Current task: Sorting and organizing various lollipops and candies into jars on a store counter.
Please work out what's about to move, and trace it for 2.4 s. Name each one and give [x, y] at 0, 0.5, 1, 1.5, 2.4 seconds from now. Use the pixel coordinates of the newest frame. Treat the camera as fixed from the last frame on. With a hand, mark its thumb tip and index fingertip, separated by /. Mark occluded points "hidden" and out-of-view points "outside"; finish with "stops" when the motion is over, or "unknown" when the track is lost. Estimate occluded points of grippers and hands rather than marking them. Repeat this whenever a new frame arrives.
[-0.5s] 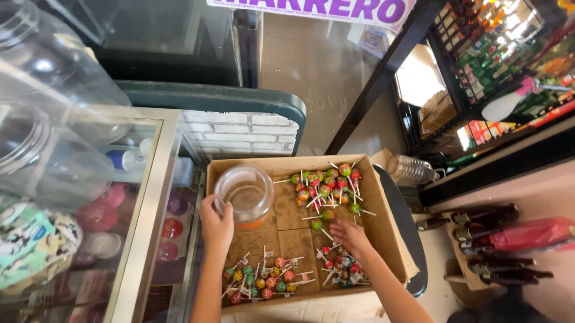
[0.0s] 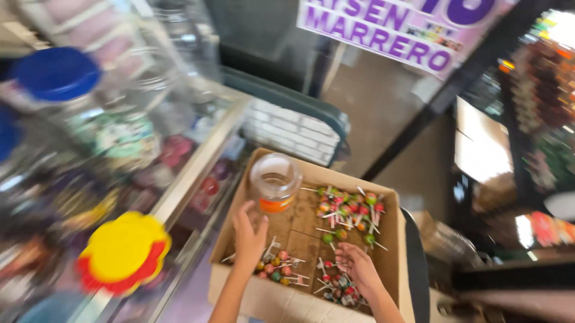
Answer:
tall empty clear plastic jar: [190, 43] [190, 43] [190, 43] [175, 11] [307, 191]
left hand: [262, 218]/[248, 202] [200, 276]/[196, 261] [133, 242]/[135, 229] [194, 201]/[187, 182] [243, 243]/[246, 231]
right hand: [350, 247]/[340, 246] [282, 233]/[273, 233] [194, 183]/[187, 179] [185, 13]/outside [333, 207]/[339, 200]

